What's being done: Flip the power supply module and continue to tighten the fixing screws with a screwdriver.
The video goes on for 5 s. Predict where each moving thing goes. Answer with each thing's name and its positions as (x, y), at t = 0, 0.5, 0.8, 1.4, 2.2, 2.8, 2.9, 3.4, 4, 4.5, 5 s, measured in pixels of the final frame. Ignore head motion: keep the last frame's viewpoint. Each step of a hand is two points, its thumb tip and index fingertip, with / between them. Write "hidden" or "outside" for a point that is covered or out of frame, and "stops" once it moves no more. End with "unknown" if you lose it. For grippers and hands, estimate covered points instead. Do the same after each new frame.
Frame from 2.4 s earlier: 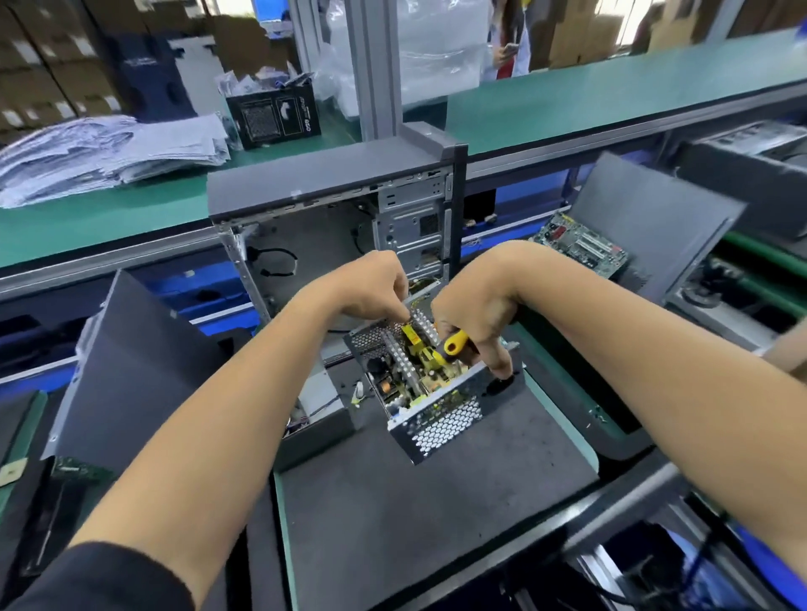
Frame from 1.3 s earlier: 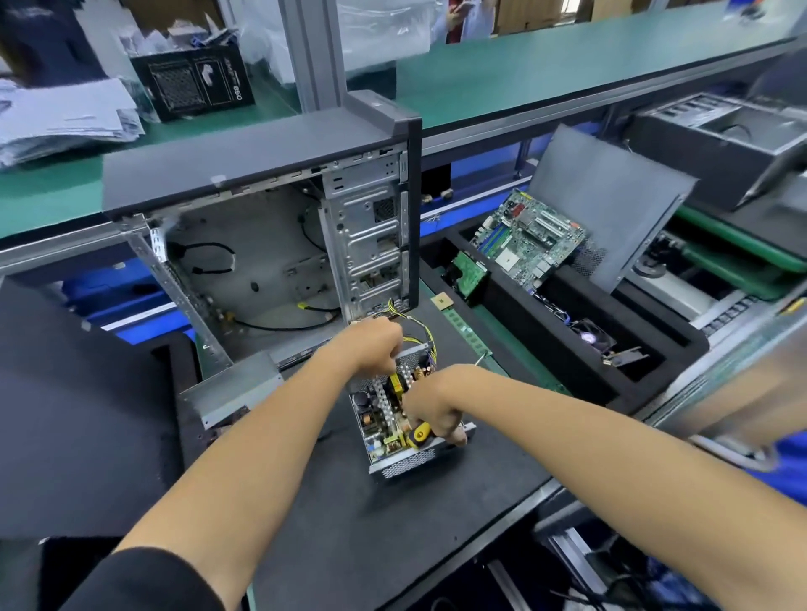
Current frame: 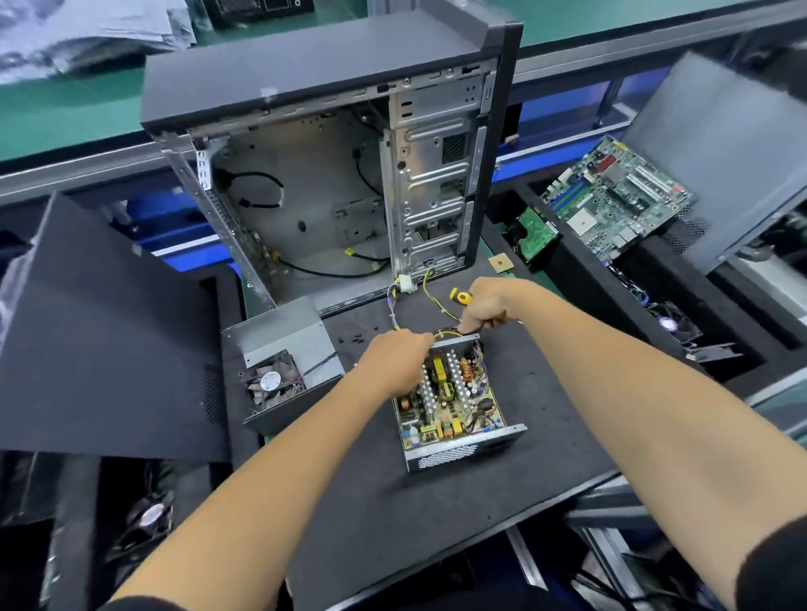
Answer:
yellow and black screwdriver: (467, 300) (483, 311) (465, 303) (448, 302) (405, 269) (410, 275) (414, 275) (400, 267) (390, 264) (389, 300) (385, 327)
left hand: (403, 351)/(416, 352) (432, 347)/(424, 352) (430, 346)/(425, 351) (435, 345)/(425, 346) (334, 335)/(342, 331) (379, 336)/(377, 332) (378, 336)/(376, 335) (375, 313)/(381, 310) (364, 330)/(373, 322) (381, 353)/(381, 353) (389, 368)/(383, 367)
right hand: (464, 327)/(477, 321) (467, 324)/(486, 333) (471, 326)/(478, 323) (450, 323)/(473, 323) (390, 256)/(418, 264) (395, 259)/(416, 271) (399, 261)/(421, 273) (397, 254)/(406, 264) (388, 245)/(396, 261) (382, 285)/(391, 289) (378, 319)/(387, 317)

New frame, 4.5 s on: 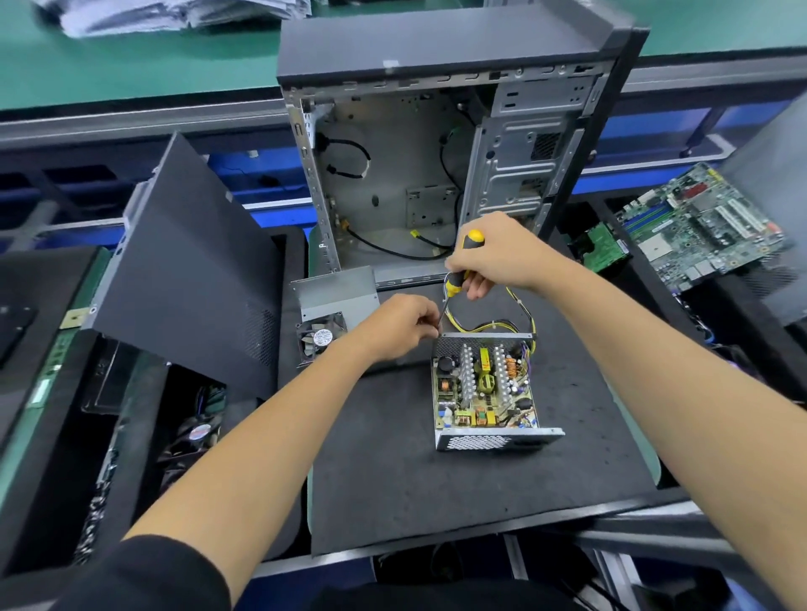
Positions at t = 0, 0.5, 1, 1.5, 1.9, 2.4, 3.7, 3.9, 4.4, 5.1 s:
yellow and black screwdriver: (456, 280) (446, 305) (447, 312) (452, 302) (453, 297) (456, 299) (440, 331) (437, 332) (435, 335) (433, 352)
left hand: (433, 331)/(433, 331) (437, 347)/(431, 345) (433, 347)/(429, 347) (428, 344)/(426, 344) (423, 337)/(424, 339) (437, 338)/(435, 337) (409, 345)/(411, 350) (409, 346)/(411, 350) (408, 347)/(411, 350) (411, 343)/(403, 347)
right hand: (452, 264)/(460, 270) (442, 296)/(450, 296) (438, 301)/(450, 302) (444, 288)/(455, 293) (449, 282)/(458, 288) (448, 285)/(461, 288) (431, 315)/(445, 316) (430, 319)/(441, 318) (426, 323)/(438, 322) (413, 323)/(424, 311)

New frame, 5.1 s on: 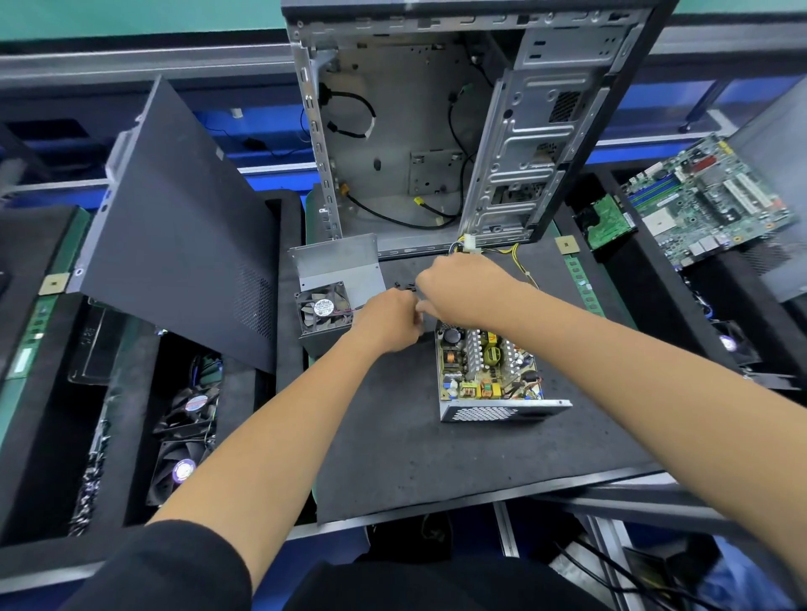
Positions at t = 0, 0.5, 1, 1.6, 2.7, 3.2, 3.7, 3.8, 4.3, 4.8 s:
left hand: (416, 315)/(407, 319) (419, 328)/(416, 327) (420, 327)/(419, 329) (423, 327)/(417, 330) (423, 327)/(419, 326) (437, 328)/(417, 334) (433, 329)/(422, 315) stops
right hand: (421, 293)/(432, 282) (431, 284)/(438, 277) (437, 296)/(442, 283) (445, 301)/(435, 286) (461, 302)/(454, 289) (458, 304)/(459, 291) (453, 300)/(453, 288) (457, 296)/(451, 288) (455, 300)/(446, 287) (461, 301)/(450, 289)

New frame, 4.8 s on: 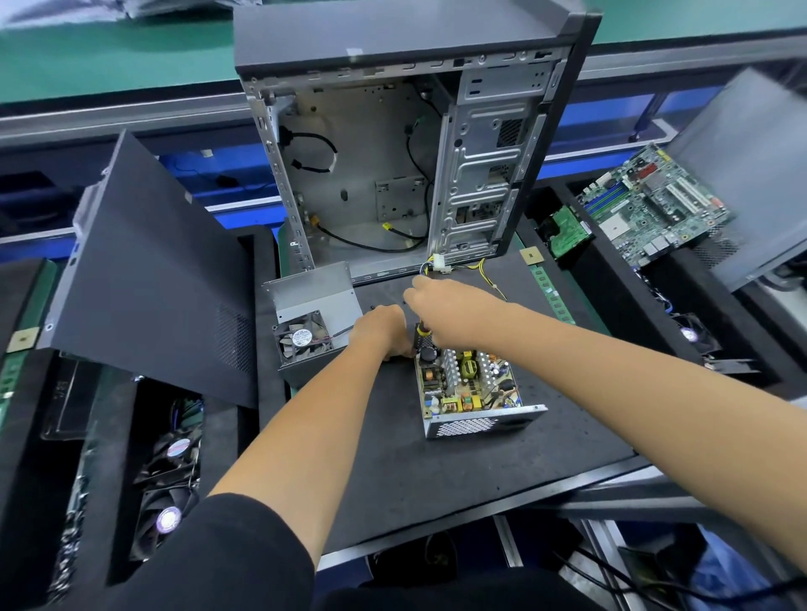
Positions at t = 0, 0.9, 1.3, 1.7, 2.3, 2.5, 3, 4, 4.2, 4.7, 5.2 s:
yellow and black screwdriver: (424, 330) (425, 330) (444, 290) (450, 290) (446, 296) (446, 280) (444, 258) (422, 272) (420, 287) (428, 327) (431, 365)
left hand: (408, 350)/(398, 339) (409, 356)/(395, 347) (415, 349)/(401, 351) (408, 342)/(400, 342) (412, 347)/(398, 343) (394, 315)/(396, 321) (403, 293)/(406, 295) (402, 328)/(398, 328) (404, 348)/(398, 348) (410, 376)/(410, 378) (422, 403)/(416, 398)
right hand: (432, 320)/(421, 308) (419, 301)/(432, 301) (436, 274)/(455, 274) (442, 278)/(454, 276) (436, 286)/(447, 286) (437, 268)/(448, 268) (444, 244)/(454, 248) (417, 248)/(440, 250) (414, 262)/(436, 263) (414, 312)/(432, 313) (417, 360)/(429, 356)

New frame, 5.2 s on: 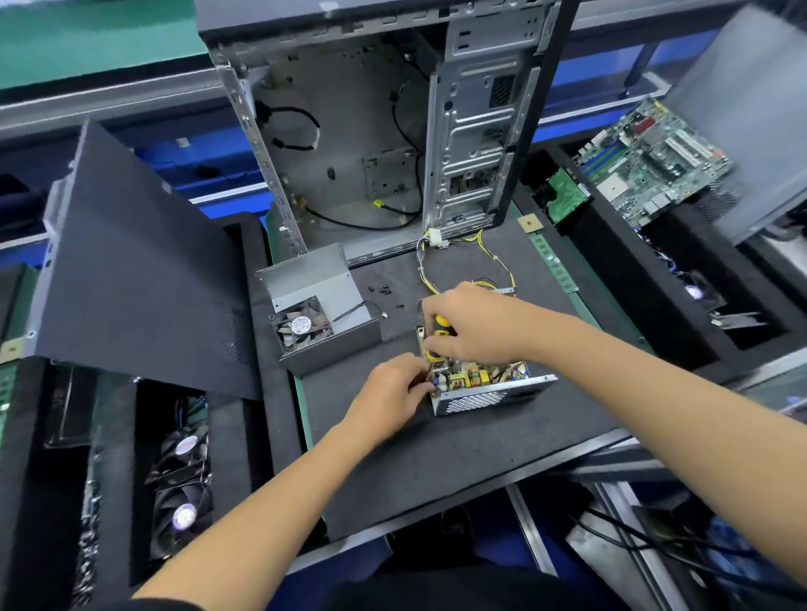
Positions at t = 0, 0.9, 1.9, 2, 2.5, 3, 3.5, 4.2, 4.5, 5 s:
yellow and black screwdriver: (438, 343) (440, 351) (438, 357) (435, 362) (437, 370) (438, 378) (432, 365) stops
left hand: (430, 382)/(423, 377) (433, 396)/(429, 380) (432, 390)/(427, 393) (432, 390)/(429, 394) (425, 394)/(427, 396) (429, 391)/(427, 389) stops
right hand: (422, 338)/(435, 333) (430, 347)/(441, 343) (435, 355)/(438, 348) (438, 355)/(430, 349) (435, 367)/(420, 344) (435, 344)/(431, 332) (422, 340)/(431, 327) (444, 347)/(434, 337) (455, 348)/(436, 337) (442, 347)/(424, 330)

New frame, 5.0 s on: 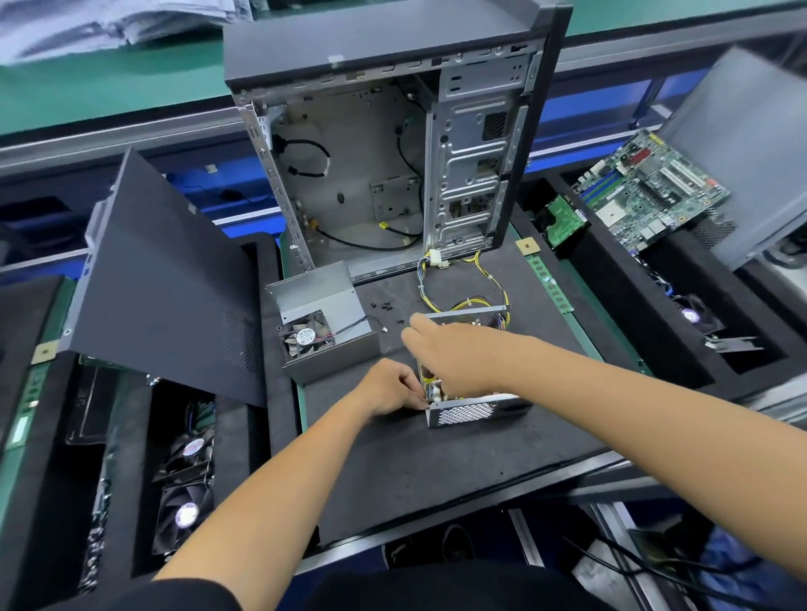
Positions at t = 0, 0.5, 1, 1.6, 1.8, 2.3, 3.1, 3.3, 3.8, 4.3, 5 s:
open power supply module: (472, 368) (472, 368) (472, 368) (472, 368) (472, 368) (472, 368) (471, 368) (466, 371) (444, 373) stops
yellow and black screwdriver: (427, 375) (426, 374) (423, 380) (421, 356) (420, 348) (418, 326) (470, 300) (459, 299) (435, 229) (417, 240) (417, 249)
left hand: (421, 408)/(418, 398) (424, 409)/(420, 398) (420, 406)/(420, 392) (416, 408)/(419, 396) (417, 408)/(419, 391) (420, 399)/(420, 395) (424, 313)/(425, 315) (411, 321)/(417, 322) (387, 290)/(377, 297) (373, 300)/(376, 293) (391, 307)/(397, 303)
right hand: (432, 358)/(416, 342) (439, 360)/(425, 356) (425, 363)/(411, 346) (424, 364)/(421, 352) (422, 372)/(416, 358) (402, 310)/(424, 307) (477, 309)/(479, 306) (470, 306)/(471, 302) (434, 235)/(443, 239) (395, 214)/(433, 228) (398, 228)/(428, 243)

